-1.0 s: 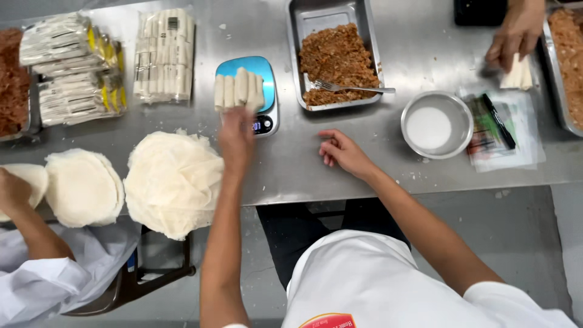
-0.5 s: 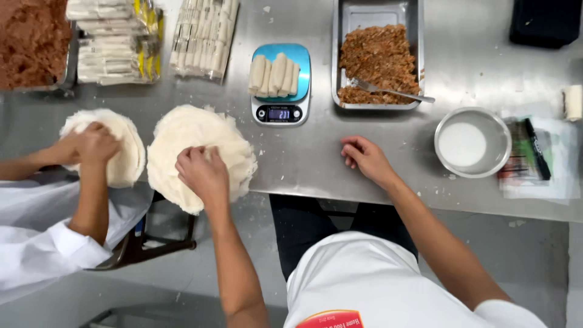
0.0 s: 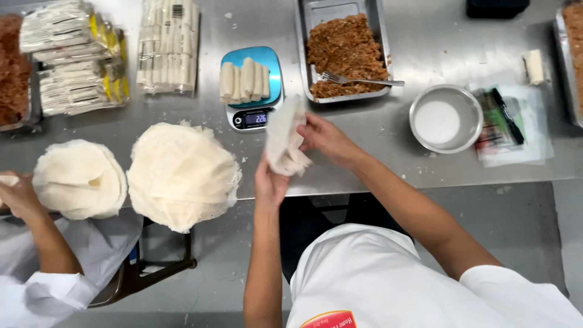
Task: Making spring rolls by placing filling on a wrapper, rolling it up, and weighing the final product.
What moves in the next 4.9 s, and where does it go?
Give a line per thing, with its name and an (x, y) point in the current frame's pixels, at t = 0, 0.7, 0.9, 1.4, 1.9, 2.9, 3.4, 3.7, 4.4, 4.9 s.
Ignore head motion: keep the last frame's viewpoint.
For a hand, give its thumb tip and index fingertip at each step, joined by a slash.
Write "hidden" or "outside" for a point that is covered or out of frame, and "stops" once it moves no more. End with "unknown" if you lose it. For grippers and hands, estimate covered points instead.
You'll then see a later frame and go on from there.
thin white spring roll wrapper: (286, 137) (343, 119) (329, 150) (329, 150) (329, 150) (322, 131) (325, 142) (317, 139) (329, 141) (329, 132)
left hand: (263, 147)/(274, 137) (309, 138)/(312, 137) (297, 162)/(305, 154) (325, 111)/(320, 108) (326, 110)/(321, 103) (332, 153)/(331, 150) (324, 169)/(330, 154) (307, 163)/(311, 152) (321, 158)/(322, 156) (326, 137)/(326, 135)
right hand: (297, 128)/(291, 122) (380, 144)/(372, 138) (379, 137)/(375, 126) (367, 91)/(376, 84) (379, 82)/(379, 82) (344, 136)/(343, 133) (349, 169)/(340, 154) (336, 163)/(322, 151) (339, 160)/(337, 156) (336, 136)/(335, 131)

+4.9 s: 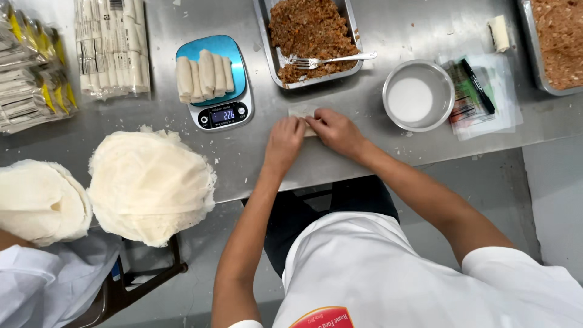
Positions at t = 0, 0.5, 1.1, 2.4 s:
thin white spring roll wrapper: (305, 123) (311, 137) (304, 131) (224, 78)
left hand: (302, 129)/(302, 127) (308, 154)/(313, 138) (310, 152)/(312, 142) (236, 109)/(228, 103)
right hand: (312, 126)/(311, 122) (343, 148)/(344, 129) (312, 148)/(303, 128) (302, 131)/(298, 125)

